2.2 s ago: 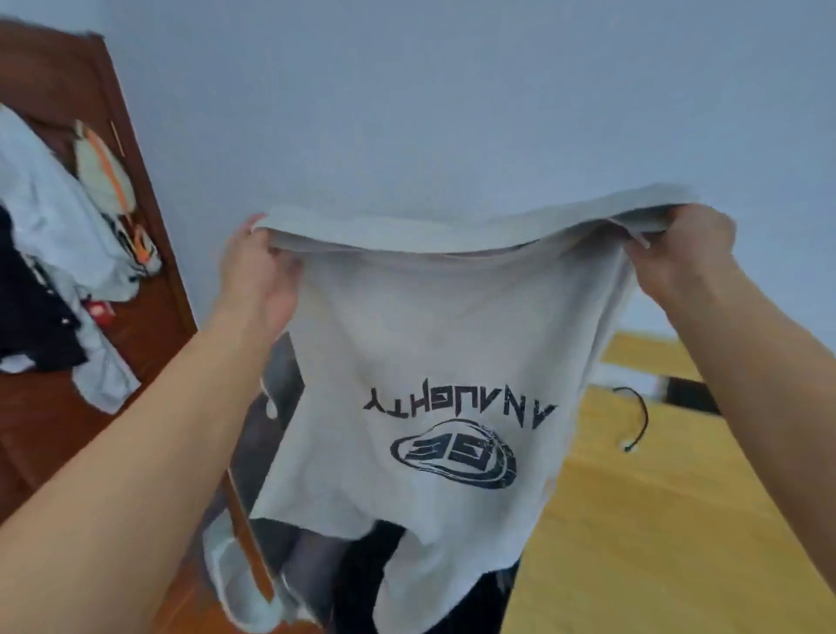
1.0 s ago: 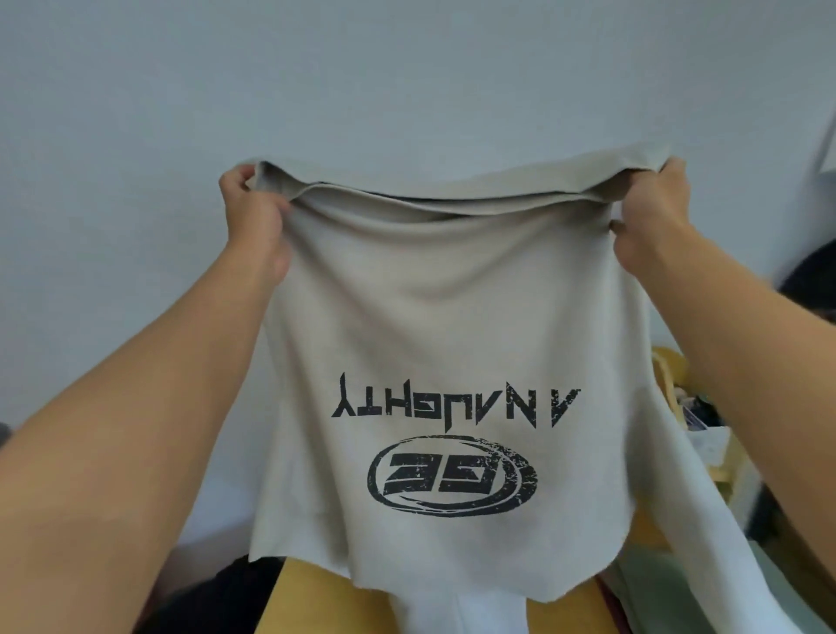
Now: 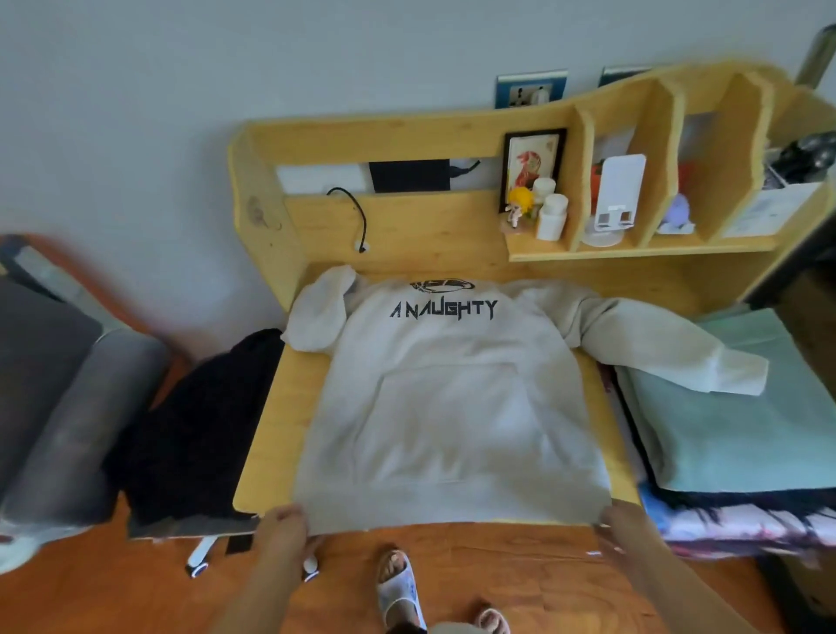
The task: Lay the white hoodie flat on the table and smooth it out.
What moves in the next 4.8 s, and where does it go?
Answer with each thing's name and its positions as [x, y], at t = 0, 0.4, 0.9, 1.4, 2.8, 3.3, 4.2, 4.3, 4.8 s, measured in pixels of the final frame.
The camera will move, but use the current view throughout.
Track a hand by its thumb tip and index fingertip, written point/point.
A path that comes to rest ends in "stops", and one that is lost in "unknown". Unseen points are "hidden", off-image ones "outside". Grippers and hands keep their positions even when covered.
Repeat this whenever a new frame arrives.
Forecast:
white hoodie with black logo: [451, 359] [448, 361] [439, 357] [462, 358] [421, 360] [425, 369] [485, 371] [482, 378] [476, 395]
left hand: [304, 525]/[307, 507] [278, 518]/[296, 498] [322, 356]/[330, 346] [311, 315]/[309, 316] [150, 450]/[154, 434] [180, 431]/[187, 426] [375, 389]/[382, 395] [375, 410]/[379, 412] [387, 400]/[380, 389]
right hand: [596, 522]/[589, 517] [590, 509]/[598, 517] [476, 372]/[475, 354] [473, 402]/[474, 375] [357, 399]/[364, 397] [342, 394]/[350, 381] [513, 310]/[498, 283] [525, 312]/[516, 302] [544, 330]/[539, 330]

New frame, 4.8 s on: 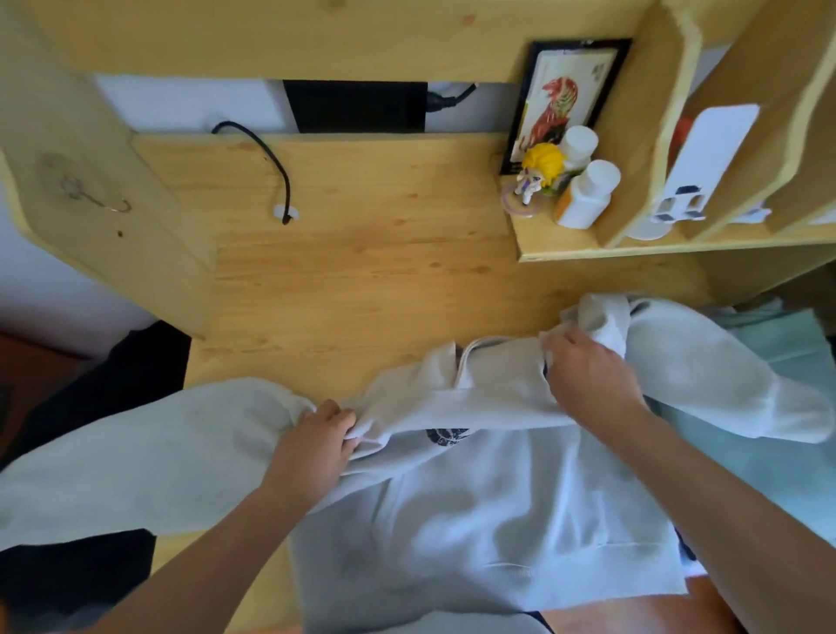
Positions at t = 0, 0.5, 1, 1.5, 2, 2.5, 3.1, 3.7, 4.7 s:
white hoodie with black logo: [477, 457] [465, 457] [443, 475] [446, 484] [408, 381] [391, 383] [383, 414] [453, 426] [417, 402]
left hand: [351, 455]/[341, 447] [321, 419]/[291, 415] [332, 428]/[316, 445] [357, 447]/[332, 464] [293, 257]/[296, 243] [300, 550]/[299, 527] [326, 534]/[325, 519] [560, 491]/[563, 439] [567, 344]/[561, 328]
right hand: [563, 360]/[553, 356] [531, 376]/[530, 365] [498, 397]/[488, 402] [512, 393]/[515, 398] [462, 265]/[470, 235] [536, 484]/[552, 457] [679, 441]/[676, 439] outside outside

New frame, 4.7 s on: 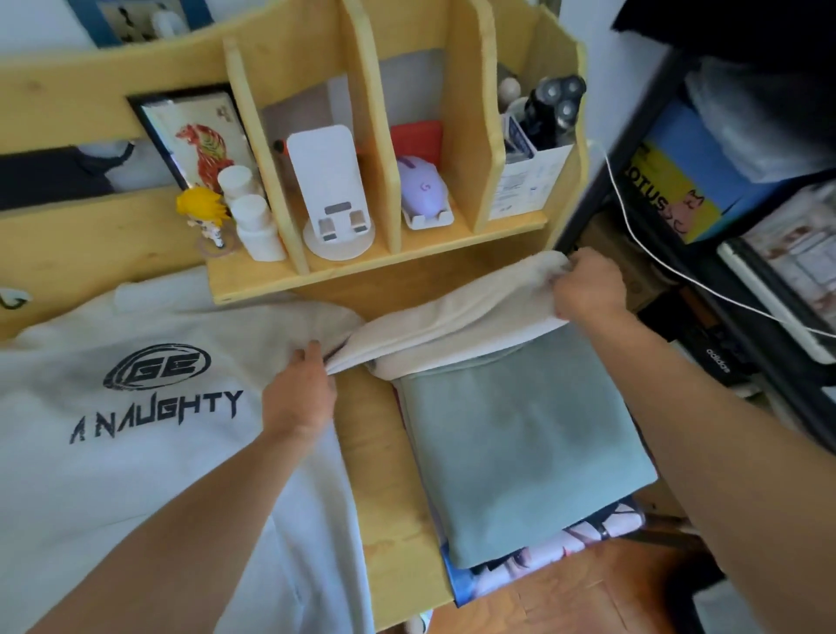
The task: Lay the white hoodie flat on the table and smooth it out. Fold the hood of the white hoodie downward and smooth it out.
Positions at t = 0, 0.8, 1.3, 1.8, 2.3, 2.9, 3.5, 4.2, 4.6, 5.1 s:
white hoodie with black logo: [176, 471] [160, 471] [166, 480] [197, 479] [197, 485] [211, 479] [254, 475] [225, 485] [247, 486] [218, 481]
left hand: [323, 374]/[316, 358] [285, 369]/[289, 357] [377, 432]/[370, 381] [76, 612]/[76, 581] outside [14, 555]/[17, 525] [59, 481]/[60, 444] [60, 412]/[69, 381] [95, 451]/[95, 409] [62, 450]/[77, 418]
right hand: [561, 281]/[565, 275] [546, 259]/[560, 242] [558, 338]/[587, 297] [318, 439]/[328, 392] [352, 568]/[366, 506] [219, 438]/[226, 418] [203, 319]/[237, 287] [236, 367]/[228, 365] [151, 357]/[184, 340] [98, 342]/[89, 338]

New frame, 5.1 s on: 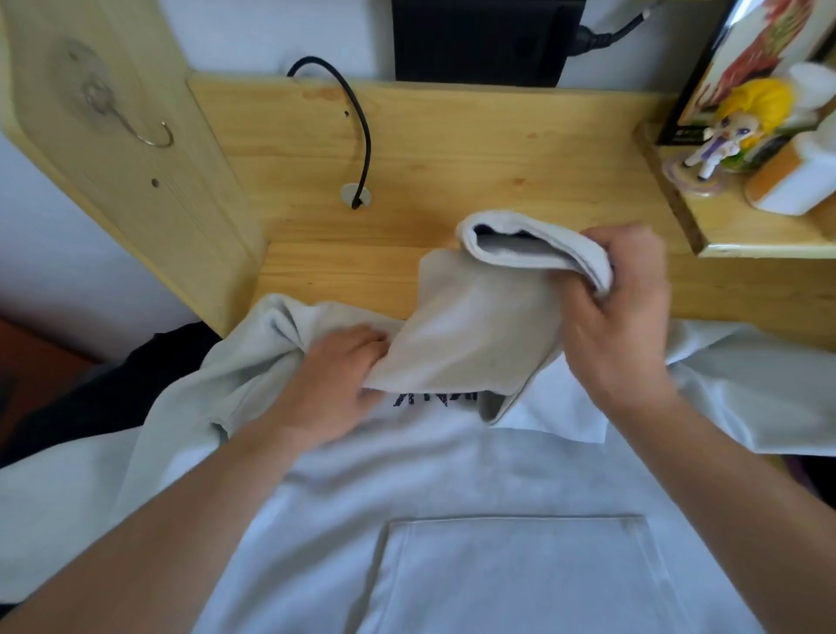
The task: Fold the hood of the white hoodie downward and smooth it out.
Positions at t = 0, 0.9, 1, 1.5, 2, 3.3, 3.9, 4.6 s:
white hoodie with black logo: [490, 471] [492, 508] [494, 501] [488, 449] [476, 462] [510, 512] [470, 549] [474, 539]
left hand: [384, 384]/[396, 351] [371, 368]/[372, 373] [374, 373]/[374, 377] [395, 300]/[374, 274] [278, 364]/[270, 366] [54, 480]/[39, 443] outside [122, 484]/[99, 439]
right hand: [581, 265]/[573, 256] [602, 428]/[611, 448] [591, 425]/[596, 442] [565, 305]/[591, 262] [611, 400]/[617, 366] [310, 502]/[332, 428] [224, 564]/[262, 468] [310, 524]/[318, 459]

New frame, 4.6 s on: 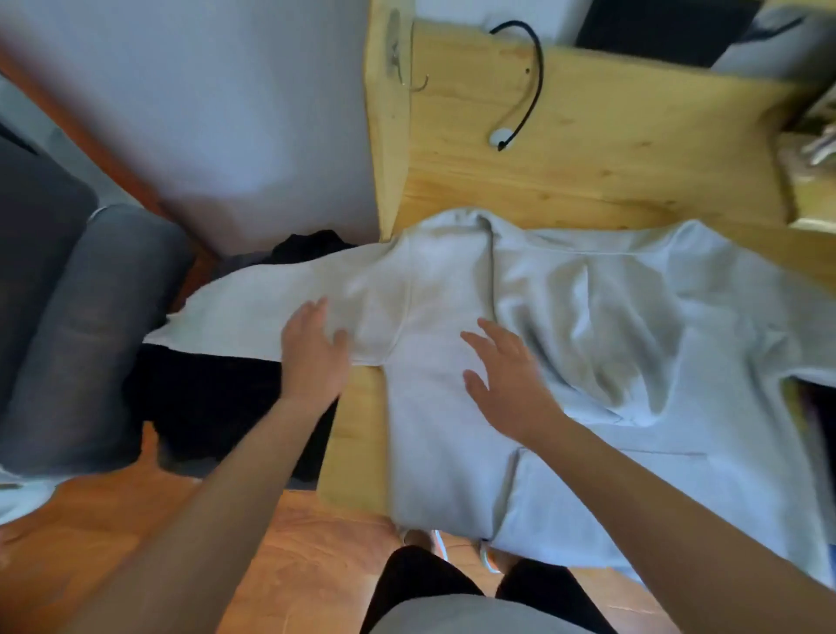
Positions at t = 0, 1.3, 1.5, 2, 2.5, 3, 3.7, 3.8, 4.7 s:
white hoodie with black logo: [581, 392] [672, 399] [621, 404] [608, 398] [607, 396] [600, 405] [596, 396] [609, 395] [595, 397]
left hand: [338, 329]/[317, 299] [574, 324]/[574, 307] [522, 367]/[534, 378] [534, 311]/[521, 307] [509, 318]/[503, 316] [522, 298]/[523, 301] [535, 318]/[533, 311] [525, 293]/[519, 283] [598, 354]/[581, 319]
right hand: [467, 371]/[468, 334] [722, 354]/[731, 348] [711, 397]/[716, 398] [688, 335]/[688, 335] [693, 337]/[701, 340] [668, 309]/[669, 319] [667, 343]/[663, 345] [692, 314]/[679, 310] [620, 351]/[625, 313]

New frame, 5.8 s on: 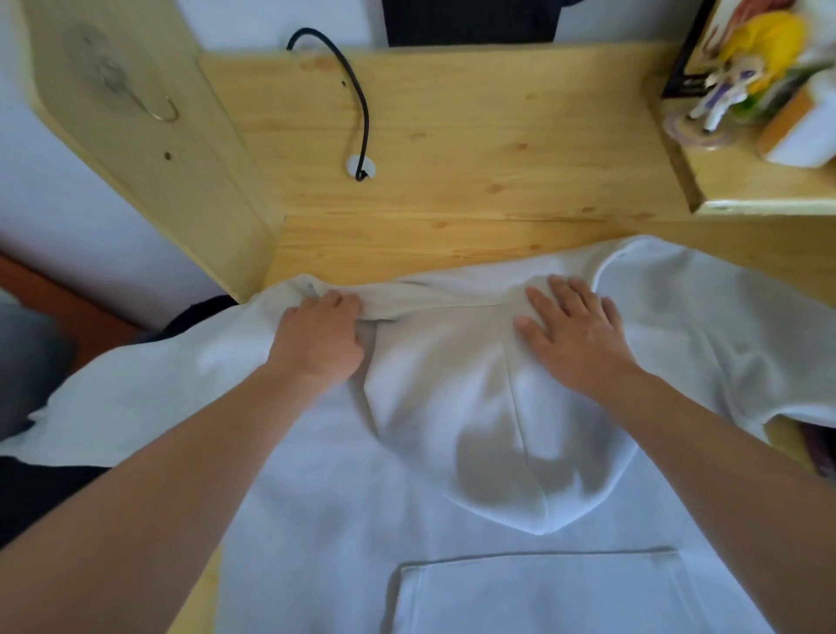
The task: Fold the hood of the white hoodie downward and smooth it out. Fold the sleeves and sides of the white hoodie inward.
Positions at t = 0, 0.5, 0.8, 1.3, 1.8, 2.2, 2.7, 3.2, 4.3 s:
white hoodie with black logo: [490, 471] [492, 456] [494, 455] [496, 450] [478, 449] [461, 438] [491, 446] [523, 492] [472, 452]
left hand: [347, 329]/[349, 298] [298, 295]/[321, 287] [318, 309]/[323, 291] [426, 307]/[400, 271] [506, 378]/[501, 332] [517, 431]/[512, 386] [555, 561]/[530, 502] [745, 581]/[724, 540] [349, 590]/[353, 541]
right hand: [524, 319]/[531, 289] [495, 296]/[511, 259] [502, 282]/[512, 257] [553, 270]/[576, 244] [573, 280]/[592, 247] [623, 424]/[641, 383] outside outside [786, 515]/[802, 435]

